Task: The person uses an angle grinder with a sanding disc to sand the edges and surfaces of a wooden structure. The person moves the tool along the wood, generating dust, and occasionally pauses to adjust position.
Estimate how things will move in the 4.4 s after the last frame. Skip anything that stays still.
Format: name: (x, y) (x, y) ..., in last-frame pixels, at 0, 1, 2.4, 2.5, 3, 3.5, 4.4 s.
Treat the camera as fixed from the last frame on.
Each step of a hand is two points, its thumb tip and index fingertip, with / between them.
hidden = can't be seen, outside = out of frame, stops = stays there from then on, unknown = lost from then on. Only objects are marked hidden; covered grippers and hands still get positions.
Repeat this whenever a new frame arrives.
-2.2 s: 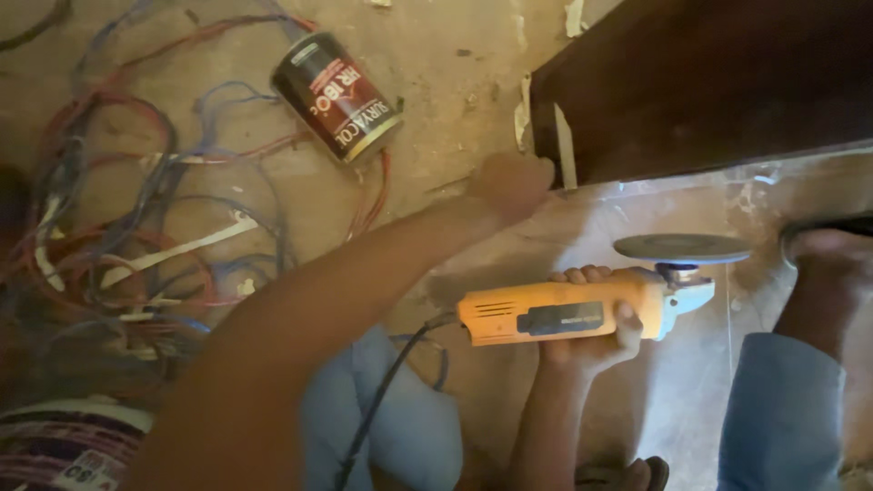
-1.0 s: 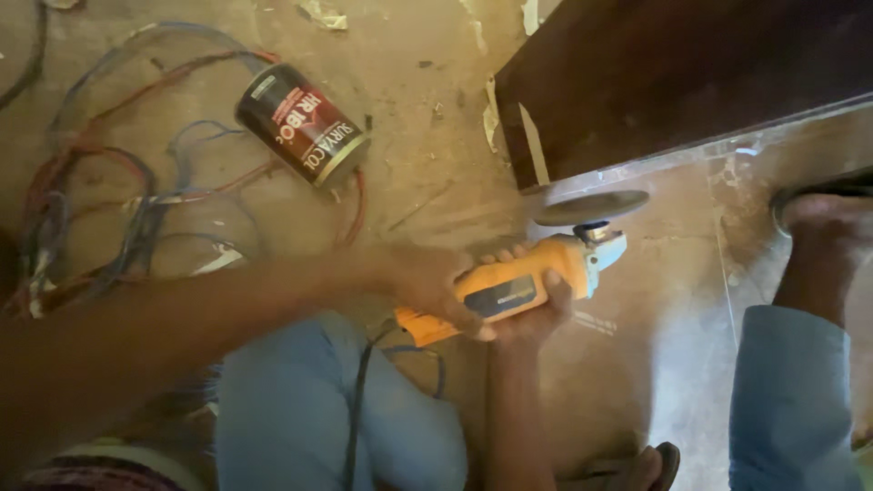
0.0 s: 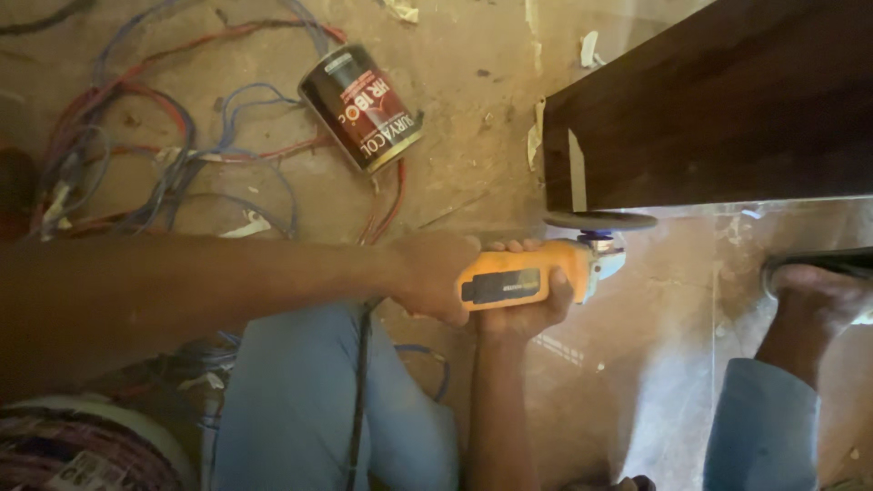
orange angle grinder with sanding disc: (537, 273) (654, 347) (719, 376) (729, 384) (833, 468) outside outside
left hand: (458, 317)/(454, 279) (539, 291)/(573, 244) (504, 277)/(493, 268) (503, 274)/(491, 268) (546, 360)/(533, 350) (526, 367)/(523, 365) (504, 361)/(509, 353)
right hand: (560, 274)/(546, 246) (681, 353)/(673, 316) (756, 391)/(735, 337) (764, 398)/(741, 340) (869, 490)/(871, 410) outside outside/(745, 459)

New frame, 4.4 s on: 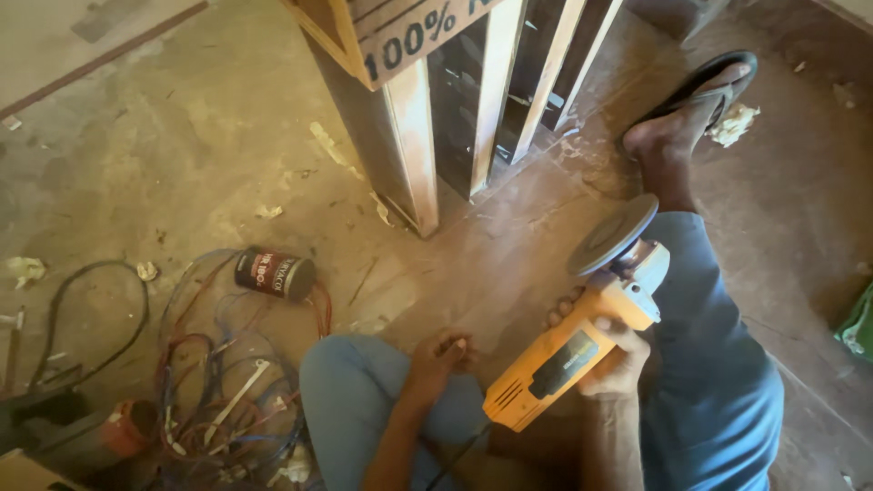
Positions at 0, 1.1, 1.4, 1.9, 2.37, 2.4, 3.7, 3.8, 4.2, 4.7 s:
orange angle grinder with sanding disc: (584, 331) (584, 333) (559, 317) (509, 242) (490, 220) (490, 220) (493, 212) (494, 210) (492, 213) (462, 224)
left hand: (461, 343)/(468, 338) (464, 342)/(473, 337) (514, 375)/(516, 334) (506, 297)/(470, 274) (482, 269)/(454, 251) (483, 269)/(453, 250) (474, 267)/(460, 240) (474, 267)/(459, 243) (469, 270)/(456, 240) (440, 286)/(428, 252)
right hand: (606, 326)/(579, 288) (598, 324)/(584, 290) (568, 306)/(552, 288) (508, 238)/(497, 231) (491, 217)/(482, 214) (491, 217)/(483, 213) unknown

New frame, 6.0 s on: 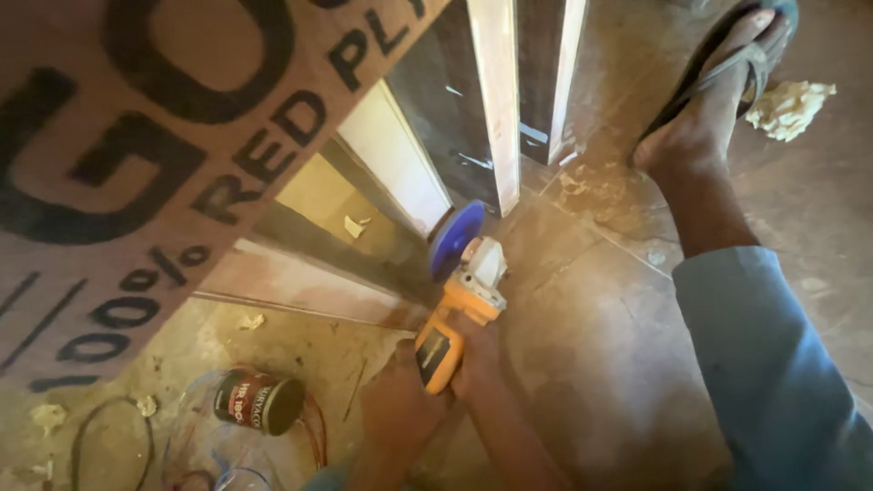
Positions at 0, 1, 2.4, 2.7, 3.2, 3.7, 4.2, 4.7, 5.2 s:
orange angle grinder with sanding disc: (460, 303) (453, 276) (442, 271) (445, 274) (466, 275) (476, 278) (478, 281) (473, 277) (473, 277)
left hand: (454, 372)/(417, 348) (455, 367)/(404, 328) (449, 369)/(394, 324) (452, 359)/(401, 328) (455, 368)/(405, 332) (452, 370)/(404, 333) (456, 376)/(405, 322) stops
right hand: (476, 265)/(474, 251) (445, 290)/(444, 264) (429, 290)/(431, 255) (436, 296)/(430, 267) (451, 300)/(442, 276) (464, 297)/(454, 275) (463, 299)/(452, 281) (461, 300)/(450, 278) (462, 297)/(450, 274)

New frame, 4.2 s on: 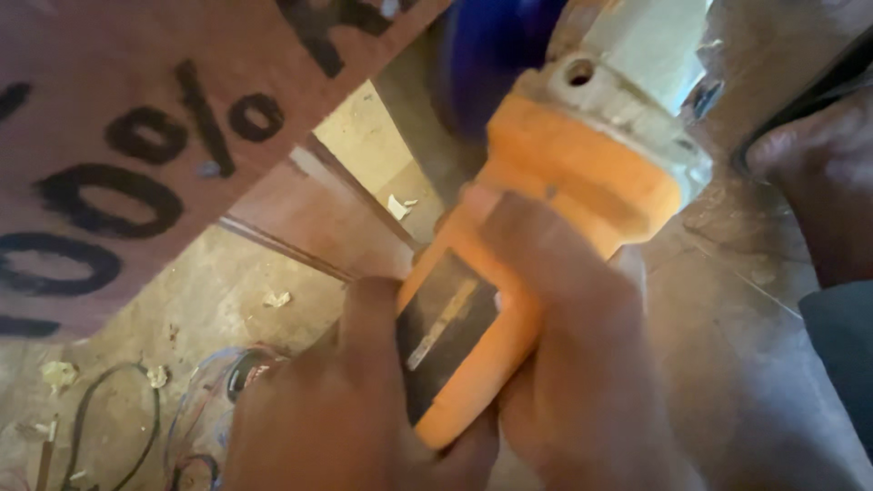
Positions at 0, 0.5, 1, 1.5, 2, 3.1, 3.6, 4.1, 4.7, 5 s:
orange angle grinder with sanding disc: (546, 205) (534, 198) (534, 199) (507, 219) (498, 203) (484, 212) (484, 189) (486, 202) (486, 198) (510, 316)
left hand: (473, 406)/(394, 290) (468, 415)/(384, 299) (463, 413)/(385, 289) (461, 405)/(383, 281) (444, 415)/(359, 290) (440, 418)/(342, 313) (445, 408)/(351, 304) (454, 419)/(357, 306) (446, 413)/(358, 318) (454, 451)/(387, 379)
right hand: (508, 201)/(487, 175) (503, 203)/(484, 171) (507, 194)/(485, 166) (490, 126)/(480, 92) (491, 123)/(480, 90) (439, 167)/(441, 127) (433, 195)/(438, 155) (423, 211)/(433, 164) (425, 227)/(444, 167) (501, 282)/(515, 224)

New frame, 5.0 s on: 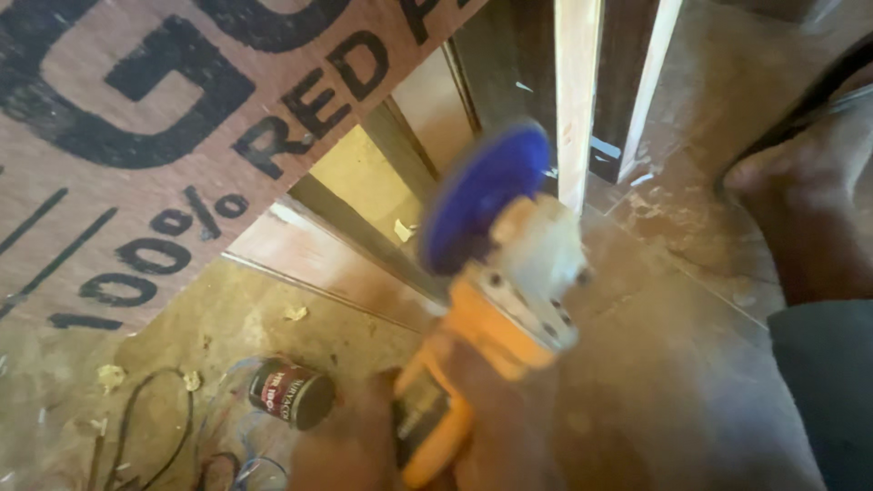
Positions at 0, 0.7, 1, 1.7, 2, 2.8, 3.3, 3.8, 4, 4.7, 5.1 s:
orange angle grinder with sanding disc: (487, 321) (488, 264) (486, 241) (490, 257) (488, 256) (484, 238) (493, 240) (500, 229) (487, 259) (486, 261) (483, 251)
left hand: (451, 423)/(399, 368) (459, 413)/(392, 323) (451, 414)/(374, 321) (455, 413)/(389, 326) (454, 410)/(383, 327) (444, 415)/(376, 322) (445, 420)/(375, 325) (453, 412)/(383, 320) stops
right hand: (468, 300)/(484, 256) (459, 282)/(451, 265) (450, 258)/(441, 245) (467, 270)/(463, 229) (462, 272)/(448, 251) (454, 262)/(442, 258) (465, 269)/(453, 244) (471, 253)/(455, 240) (462, 276)/(455, 256) (470, 271)/(458, 256) (472, 267)/(459, 257)

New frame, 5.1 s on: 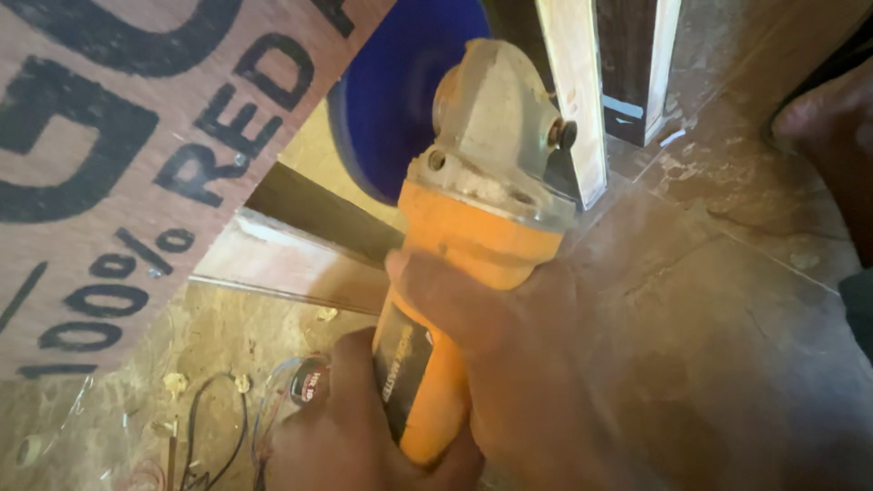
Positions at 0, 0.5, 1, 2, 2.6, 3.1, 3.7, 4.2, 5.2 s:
orange angle grinder with sanding disc: (460, 239) (470, 245) (481, 272) (487, 291) (480, 285) (468, 281) (481, 306) (474, 325) (470, 292)
left hand: (460, 413)/(377, 320) (460, 417)/(379, 333) (464, 424)/(391, 333) (476, 426)/(399, 338) (477, 422)/(405, 353) (488, 415)/(404, 344) (486, 421)/(393, 349) (491, 425)/(388, 350) (488, 446)/(404, 365)
right hand: (427, 261)/(423, 251) (421, 265)/(417, 254) (439, 281)/(438, 268) (448, 280)/(451, 265) (463, 271)/(466, 244) (446, 289)/(456, 253) (455, 308)/(468, 274) (445, 330)/(462, 287) (432, 328)/(448, 288)

